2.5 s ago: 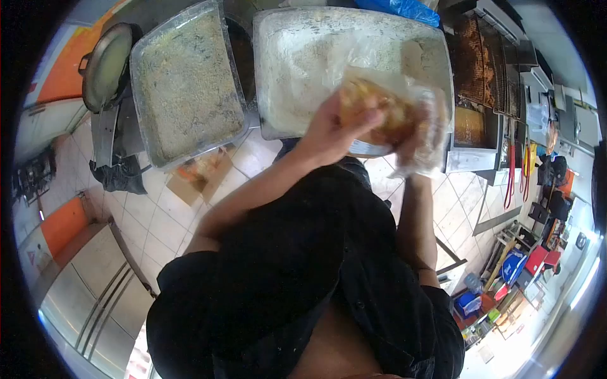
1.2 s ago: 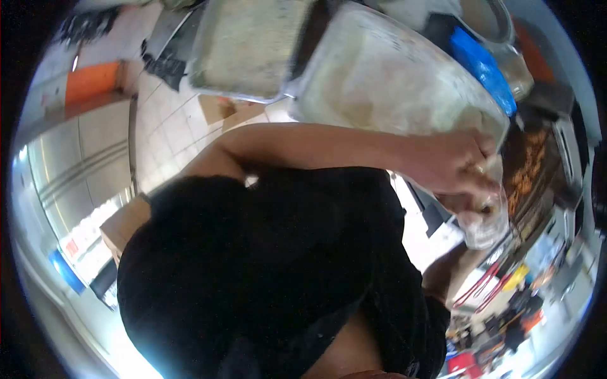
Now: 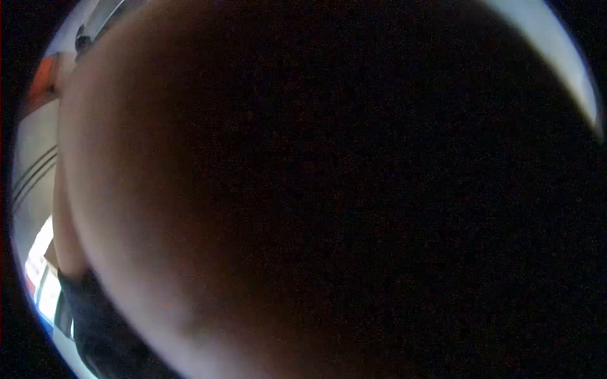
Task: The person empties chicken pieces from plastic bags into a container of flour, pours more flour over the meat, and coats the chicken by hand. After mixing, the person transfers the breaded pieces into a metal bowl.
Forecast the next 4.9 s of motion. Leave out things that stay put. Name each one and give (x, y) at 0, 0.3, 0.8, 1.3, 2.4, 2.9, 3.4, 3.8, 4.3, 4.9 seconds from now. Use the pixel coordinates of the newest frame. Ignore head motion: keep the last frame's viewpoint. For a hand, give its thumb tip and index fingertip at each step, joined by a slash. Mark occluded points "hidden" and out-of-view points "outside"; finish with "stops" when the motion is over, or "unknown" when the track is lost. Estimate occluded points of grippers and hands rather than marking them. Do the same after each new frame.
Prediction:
clear plastic chicken bag: (417, 146) (410, 144) (422, 142) (428, 150) (418, 132) (426, 139) (419, 124) (434, 135) (427, 141) (429, 129)
pile of chicken pieces: hidden (406, 150) (416, 147) (419, 158) (409, 140) (407, 93) (388, 107) stops
left hand: (454, 349)/(486, 321) (441, 362)/(469, 340) (446, 356)/(469, 335) (421, 126)/(428, 109) (434, 147)/(418, 150) (422, 159)/(421, 162) (421, 159)/(411, 150) (434, 134)/(432, 152) (433, 146)/(430, 163) (439, 142)/(426, 123)
right hand: (453, 189)/(459, 184) (450, 187)/(454, 182) (445, 184)/(449, 179) (450, 169)/(442, 163) (420, 134)/(427, 128) (434, 125)/(439, 120) (423, 129)/(430, 126) (454, 124)/(455, 124) (426, 126)/(433, 124) (433, 122)/(433, 120)

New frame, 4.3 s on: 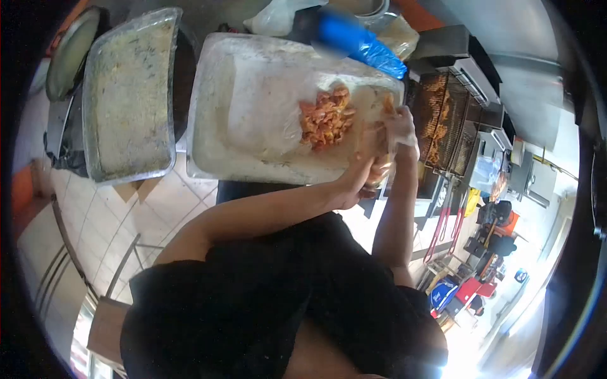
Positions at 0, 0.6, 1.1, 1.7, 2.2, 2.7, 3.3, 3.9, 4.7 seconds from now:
clear plastic chicken bag: (377, 140) (369, 130) (373, 122) (376, 119) (373, 126) (359, 141) (378, 140) (371, 133) (370, 118)
left hand: (375, 148)/(379, 168) (375, 145)/(360, 128) (370, 106)/(354, 107) (385, 97)/(368, 93) (384, 114)/(376, 115) (358, 134)/(359, 134) (372, 158)/(380, 125) (370, 140)/(372, 132) (356, 94)/(343, 95)
right hand: (375, 121)/(381, 116) (373, 119)/(376, 114) (394, 122)/(388, 118) (398, 122)/(392, 121) (386, 115)/(383, 115) (381, 124)/(381, 119) (374, 141)/(373, 131) (378, 118)/(386, 115) (398, 119)/(389, 113)

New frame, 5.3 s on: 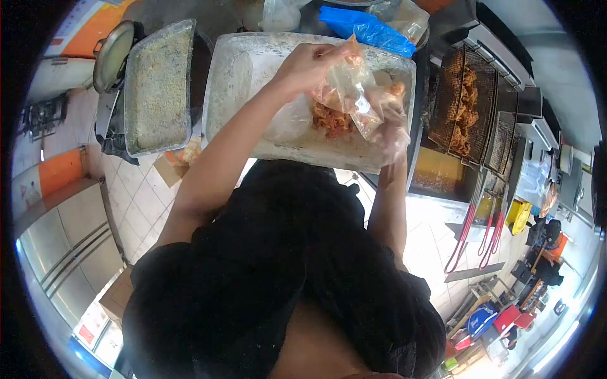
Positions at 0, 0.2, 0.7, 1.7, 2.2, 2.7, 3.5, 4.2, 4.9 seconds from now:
clear plastic chicken bag: (358, 90) (359, 87) (346, 94) (366, 90) (332, 74) (395, 83) (139, 177) (185, 156) (185, 156)
left hand: (349, 54)/(344, 64) (328, 48)/(333, 50) (359, 71)/(364, 62) (364, 86)/(379, 78) (298, 51)/(306, 51) (317, 101)/(324, 102) (110, 195)/(113, 188) (226, 131)/(221, 124) (278, 99)/(284, 97)
right hand: (392, 100)/(385, 89) (434, 108)/(415, 100) (384, 98)/(387, 90) (405, 111)/(401, 108) (387, 105)/(378, 102) (384, 110)/(385, 101) (284, 119)/(285, 109) (229, 141)/(228, 135) (284, 123)/(281, 119)

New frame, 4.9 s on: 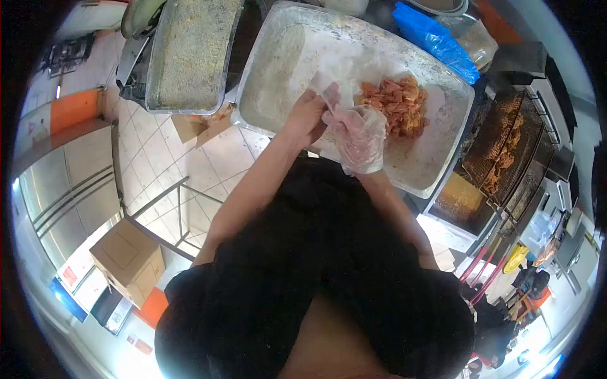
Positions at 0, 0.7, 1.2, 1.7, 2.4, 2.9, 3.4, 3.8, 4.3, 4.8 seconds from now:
pile of chicken pieces: (396, 105) (396, 105) (396, 105) (396, 105) (396, 105) (396, 105) (396, 105) (396, 105) (382, 117) (377, 110)
translucent plastic flour bag: (345, 6) (345, 6) (345, 6) outside (387, 60) (423, 67) (390, 62) (316, 50) (311, 64) (306, 58)
left hand: (333, 89)/(337, 87) (324, 44)/(346, 48) (320, 63)/(321, 51) (298, 53)/(294, 41) (350, 39)/(352, 32) (411, 70)/(406, 23) (337, 33)/(356, 33) (261, 62)/(286, 53) (379, 94)/(378, 81) (287, 64)/(281, 48)
right hand: (336, 120)/(336, 115) (318, 119)/(323, 115) (392, 5)/outside outside (416, 115)/(421, 101) (445, 116)/(449, 107) (441, 94)/(444, 80) (348, 29)/(344, 22) (390, 103)/(402, 84) (400, 107)/(401, 98)

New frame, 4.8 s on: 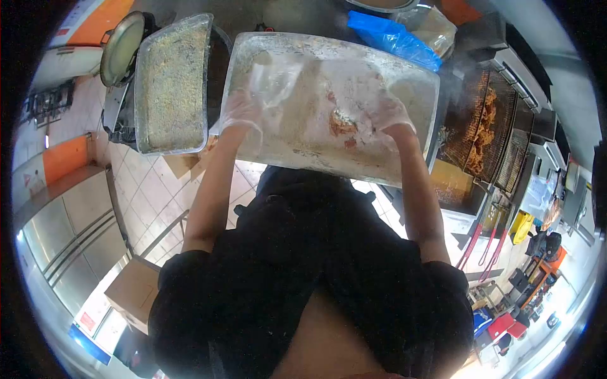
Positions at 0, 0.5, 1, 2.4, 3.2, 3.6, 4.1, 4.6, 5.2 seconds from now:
pile of chicken pieces: (349, 118) (357, 119) (367, 108) (364, 113) (371, 113) (347, 120) (358, 121) (363, 121) (360, 115)
translucent plastic flour bag: (275, 83) (287, 98) stops
left hand: (259, 92)/(251, 78) (353, 95)/(351, 70) (363, 119)/(354, 91) (363, 104)/(359, 75) (366, 119)/(364, 107) (340, 123)/(340, 109) (342, 134)/(349, 117) (342, 124)/(358, 108) (332, 138)/(342, 116)
right hand: (370, 111)/(370, 102) (360, 101)/(363, 87) (375, 118)/(381, 101) (382, 104)/(383, 86) (383, 122)/(380, 107) (356, 114)/(358, 97) (346, 87)/(343, 74) (386, 134)/(376, 111) (380, 139)/(381, 123)

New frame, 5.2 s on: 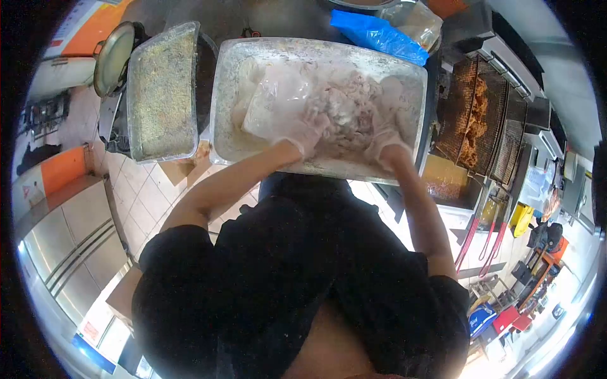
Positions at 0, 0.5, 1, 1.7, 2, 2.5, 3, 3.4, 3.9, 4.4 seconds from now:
pile of chicken pieces: (347, 114) (361, 107) (363, 107) (338, 106) (353, 106) (362, 110) (355, 111) (348, 113) stops
left hand: (320, 137)/(330, 116) (352, 113)/(342, 98) (348, 85)/(344, 78) (302, 103)/(289, 77) (343, 105)/(332, 67) (358, 89)/(358, 76) (341, 85)/(340, 83) (362, 28)/(353, 30) outside (359, 87)/(348, 79)
right hand: (370, 136)/(370, 120) (367, 111)/(367, 98) (379, 101)/(379, 78) (362, 90)/(355, 83) (387, 74)/(377, 65) outside (395, 62)/(398, 55) (361, 122)/(364, 112) (409, 113)/(406, 111) outside

